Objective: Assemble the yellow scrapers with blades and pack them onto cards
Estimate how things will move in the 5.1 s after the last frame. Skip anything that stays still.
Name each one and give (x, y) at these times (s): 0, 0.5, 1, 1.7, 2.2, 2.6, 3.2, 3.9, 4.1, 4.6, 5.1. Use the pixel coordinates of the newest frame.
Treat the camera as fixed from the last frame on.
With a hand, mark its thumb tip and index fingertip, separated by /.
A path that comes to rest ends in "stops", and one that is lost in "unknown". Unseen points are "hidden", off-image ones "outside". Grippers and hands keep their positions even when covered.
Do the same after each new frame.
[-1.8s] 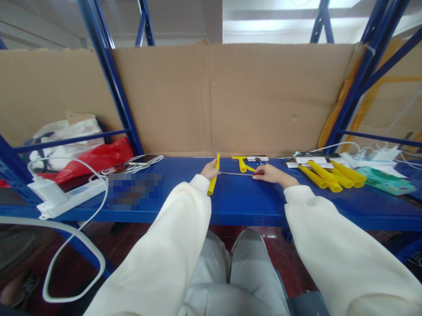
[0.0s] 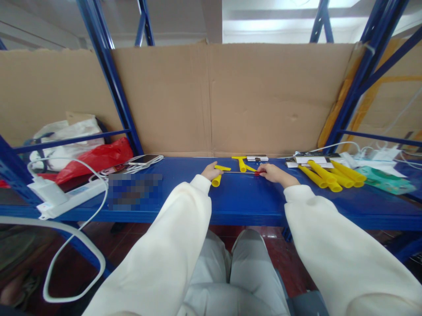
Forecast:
black and white packaging card: (258, 158) (258, 158) (258, 158) (258, 158) (258, 158) (258, 158) (256, 159) (261, 142) (250, 150) (247, 148) (242, 156)
left hand: (225, 173)/(216, 161) (224, 169)/(218, 160) (232, 186)/(230, 173) (228, 179)/(228, 171) (220, 170)/(230, 173) (217, 170)/(223, 174) (218, 169)/(221, 172) (218, 167)/(220, 172) (217, 167)/(220, 171) (225, 171)/(217, 168) (224, 172)/(221, 171)

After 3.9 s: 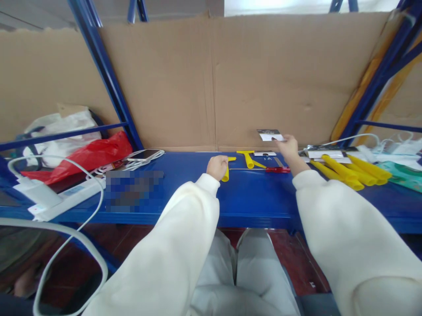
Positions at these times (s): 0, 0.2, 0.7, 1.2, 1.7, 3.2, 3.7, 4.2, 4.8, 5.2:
yellow scraper: (227, 168) (227, 168) (226, 167) (225, 168) (215, 158) hidden (240, 165) (246, 168) (253, 173) (255, 173)
black and white packaging card: (270, 135) (259, 144) (256, 142) (250, 151) (244, 155) (238, 156) (237, 156) (239, 155) stops
left hand: (224, 163)/(226, 168) (222, 163)/(226, 167) (230, 167)/(222, 164) (229, 168)/(226, 167) (218, 154)/(219, 155) unknown
right hand: (272, 140)/(279, 136) (262, 146)/(265, 143) (258, 145)/(261, 147) (252, 153)/(261, 152) (248, 156)/(252, 155) (246, 160)/(250, 161) (245, 161)/(250, 162) (244, 158)/(251, 160) stops

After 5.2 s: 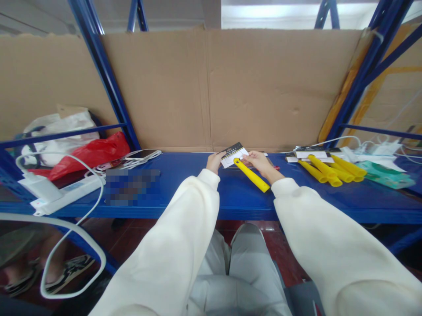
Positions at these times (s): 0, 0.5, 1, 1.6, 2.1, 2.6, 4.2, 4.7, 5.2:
yellow scraper: (247, 171) (246, 170) (244, 171) (245, 171) (247, 173) (246, 173) (276, 150) (340, 158) (337, 163)
black and white packaging card: (234, 154) (235, 154) (232, 156) (230, 156) (232, 158) (231, 160) (268, 129) (325, 145) (317, 149)
left hand: (226, 151)/(227, 150) (228, 159)/(229, 155) (225, 159)/(224, 154) (226, 159)/(220, 154) (229, 162)/(228, 156) (228, 160)/(226, 156) (217, 154)/(218, 152) (218, 157)/(220, 154) (222, 158)/(223, 155)
right hand: (238, 156)/(245, 157) (243, 155)/(245, 155) (235, 165)/(237, 151) (235, 166)/(239, 158) (233, 168)/(239, 160) (234, 170)/(237, 160) (267, 148)/(262, 138) (329, 153)/(326, 150) unknown

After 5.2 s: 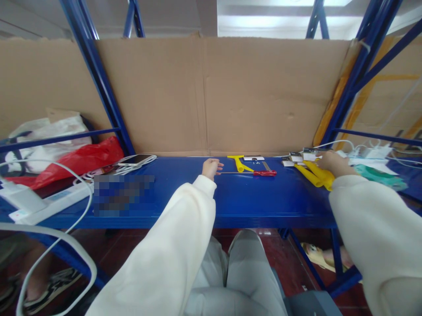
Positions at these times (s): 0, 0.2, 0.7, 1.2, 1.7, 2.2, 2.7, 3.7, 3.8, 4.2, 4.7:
red-handled screwdriver: (251, 173) (251, 173) (251, 173) (251, 173) (251, 173) (251, 173) (251, 173) (263, 175) (264, 175) (268, 177) (268, 177)
yellow scraper: (238, 163) (238, 163) (238, 163) (237, 164) (233, 164) (218, 171) (215, 168) (216, 171) (216, 172) (214, 176) (212, 178)
left hand: (219, 163)/(220, 160) (220, 163)/(221, 161) (221, 162)/(222, 160) (220, 164)/(223, 161) (226, 165)/(226, 162) (226, 165)/(227, 163) (223, 167)/(220, 161) (217, 174)/(217, 170) (216, 175)/(216, 170) (217, 174)/(214, 168) (221, 172)/(222, 166)

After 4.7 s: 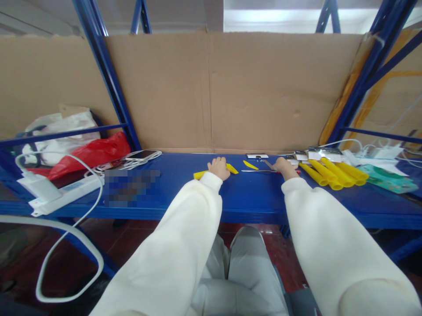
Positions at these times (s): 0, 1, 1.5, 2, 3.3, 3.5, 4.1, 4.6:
metal scraper blade: (270, 164) (269, 163) (257, 155) (237, 162) stops
left hand: (225, 169)/(226, 163) (225, 169)/(227, 164) (226, 169)/(227, 165) (226, 170)/(227, 165) (226, 172)/(230, 166) (227, 170)/(232, 163) (228, 169)/(233, 159) (228, 169)/(237, 162)
right hand: (265, 163)/(274, 164) (271, 166)/(275, 164) (263, 159)/(261, 159) (243, 164)/(245, 165) (238, 172)/(245, 170) stops

